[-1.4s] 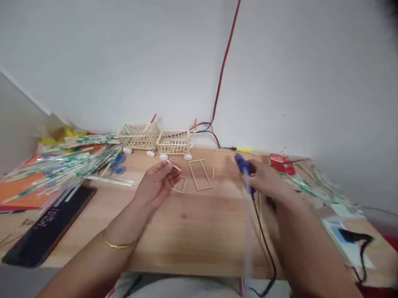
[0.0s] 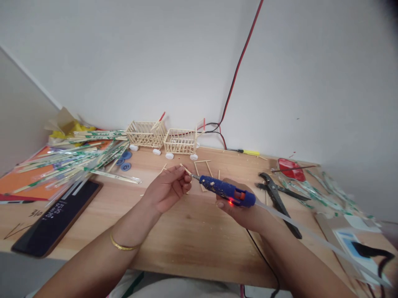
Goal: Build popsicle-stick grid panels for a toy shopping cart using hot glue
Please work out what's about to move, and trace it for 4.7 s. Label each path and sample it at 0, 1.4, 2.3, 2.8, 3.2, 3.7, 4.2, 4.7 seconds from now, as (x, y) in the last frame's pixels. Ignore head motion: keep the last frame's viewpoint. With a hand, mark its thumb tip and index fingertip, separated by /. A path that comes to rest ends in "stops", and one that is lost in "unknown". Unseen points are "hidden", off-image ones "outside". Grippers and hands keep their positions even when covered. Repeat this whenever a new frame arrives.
blue hot glue gun: (225, 190) (235, 187) (228, 190) (239, 166) (237, 178) (241, 178) stops
short wooden stick: (186, 170) (190, 172) (191, 177) (188, 174) (190, 179) (192, 183) (181, 176) (181, 181)
left hand: (185, 168)/(186, 171) (194, 177)/(193, 173) (193, 182)/(195, 176) (191, 176)/(187, 173) (192, 177)/(194, 168) (196, 180)/(198, 174) (175, 176)/(175, 175) (175, 186)/(178, 189)
right hand: (215, 201)/(222, 202) (222, 200)/(229, 203) (216, 200)/(226, 200) (234, 176)/(243, 172) (238, 171)/(235, 170) (196, 187)/(191, 185) (194, 181)/(190, 182) (189, 185)/(186, 187)

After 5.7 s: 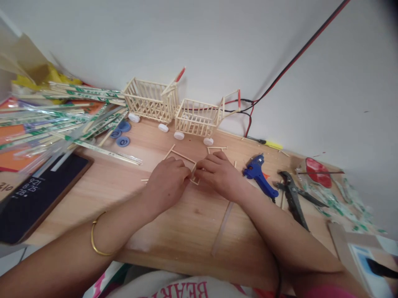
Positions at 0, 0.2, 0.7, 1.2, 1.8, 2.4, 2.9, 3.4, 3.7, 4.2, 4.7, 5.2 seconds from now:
left hand: (189, 177)/(188, 181) (187, 177)/(188, 181) (186, 176)/(189, 174) (185, 173)/(184, 177) (188, 171)/(183, 171) (188, 170)/(183, 170) (186, 168)/(185, 166) (188, 168)/(185, 168) (187, 169)/(185, 167) (189, 156)/(190, 157) (205, 176)/(210, 174) (226, 206)/(228, 203)
right hand: (198, 175)/(196, 177) (197, 176)/(196, 179) (200, 175)/(196, 176) (209, 167)/(206, 167) (195, 173)/(203, 167) (196, 173)/(203, 168) (204, 163)/(202, 163) (198, 165)/(202, 162) (197, 165)/(202, 163) (206, 157)/(203, 158) (210, 177)/(203, 175) (229, 208)/(225, 211)

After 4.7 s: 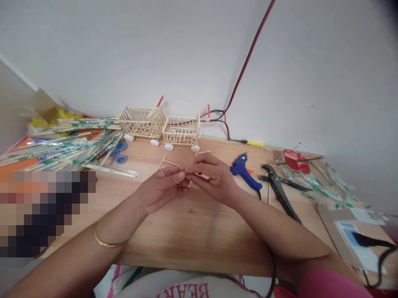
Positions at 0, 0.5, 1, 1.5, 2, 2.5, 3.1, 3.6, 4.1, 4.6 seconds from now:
short wooden stick: (184, 175) (184, 175) (184, 175) (184, 175) (184, 175) (184, 175) (184, 175) (184, 175) (187, 180) (192, 184)
wooden stick frame with rungs: (172, 167) (172, 167) (172, 167) (172, 167) (172, 167) (172, 167) (172, 167) (176, 173) (180, 174) (188, 175)
left hand: (186, 175)/(192, 174) (203, 195)/(206, 194) (220, 201)/(218, 213) (212, 190)/(207, 211) (215, 199)/(211, 211) (215, 198)/(210, 216) (166, 152)/(167, 171) (162, 164)/(157, 168) (168, 162)/(161, 167) (179, 161)/(174, 163)
right hand: (191, 175)/(185, 175) (205, 196)/(202, 199) (222, 201)/(222, 208) (219, 197)/(218, 202) (216, 198)/(218, 206) (215, 205)/(216, 213) (252, 167)/(248, 168) (241, 175)/(238, 181) (222, 182)/(220, 182) (209, 196)/(205, 179)

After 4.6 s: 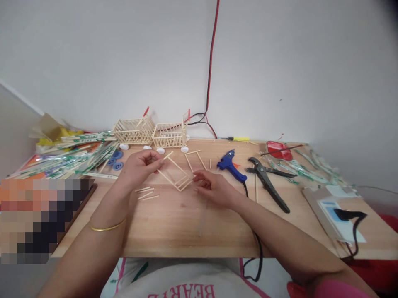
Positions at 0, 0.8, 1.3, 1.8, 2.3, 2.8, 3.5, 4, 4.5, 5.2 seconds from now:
short wooden stick: (180, 180) (188, 175) (189, 180) hidden hidden hidden hidden (190, 173) (196, 187) (199, 178)
wooden stick frame with rungs: (174, 171) (183, 161) (183, 165) (185, 167) (183, 168) (183, 168) (186, 170) (184, 166) (191, 175) (211, 187)
left hand: (165, 161)/(162, 163) (194, 182)/(195, 172) (197, 184)/(195, 182) (198, 185)/(197, 185) (198, 183)/(194, 184) (198, 183)/(194, 183) (196, 183)/(191, 184) (192, 177)/(190, 175) (202, 203)/(199, 175) (191, 182)/(193, 175)
right hand: (197, 189)/(193, 175) (198, 181)/(196, 178) (200, 183)/(200, 180) (199, 186)/(202, 185) (199, 181)/(201, 182) (200, 182)/(200, 177) (197, 192)/(196, 185) (211, 166)/(205, 172) (201, 178)/(202, 180) (208, 174)/(204, 172)

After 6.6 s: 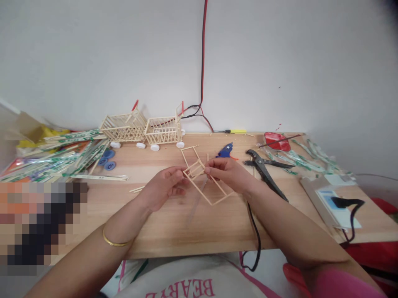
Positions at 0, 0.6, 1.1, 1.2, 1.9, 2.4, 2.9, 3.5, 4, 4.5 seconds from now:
short wooden stick: (197, 175) (195, 176) (198, 167) (199, 164) (194, 167) (195, 169) (199, 162) (172, 192) hidden hidden
wooden stick frame with rungs: (208, 183) (202, 183) (201, 179) (202, 175) (195, 179) (198, 180) (200, 172) (174, 193) (190, 198) (190, 198)
left hand: (185, 173)/(190, 172) (192, 184)/(190, 183) (171, 158)/(186, 168) (164, 155)/(181, 164) (171, 162)/(178, 162) (177, 172)/(180, 174) (143, 147)/(138, 163) (160, 160)/(157, 165) (179, 172)/(184, 175) (184, 198)/(186, 191)
right hand: (205, 170)/(207, 175) (203, 173)/(205, 169) (205, 171)/(207, 170) (206, 168)/(210, 167) (203, 167)/(205, 169) (203, 169)/(204, 170) (205, 162)/(208, 163) (177, 205)/(179, 193) (189, 183)/(183, 173) (188, 196)/(180, 193)

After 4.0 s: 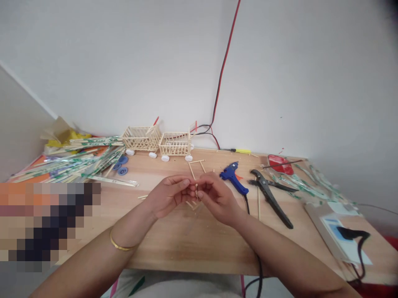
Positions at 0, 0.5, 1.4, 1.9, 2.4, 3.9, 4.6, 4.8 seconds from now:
left hand: (191, 182)/(195, 186) (195, 207)/(195, 202) (189, 183)/(197, 187) (200, 194)/(197, 198) (200, 190)/(198, 198) (200, 196)/(200, 204) (186, 176)/(177, 191) (194, 190)/(198, 194)
right hand: (199, 194)/(195, 184) (198, 206)/(192, 203) (211, 187)/(204, 183) (208, 187)/(207, 182) (202, 198)/(196, 195) (198, 205)/(201, 206) (228, 168)/(217, 178) (229, 167)/(216, 178)

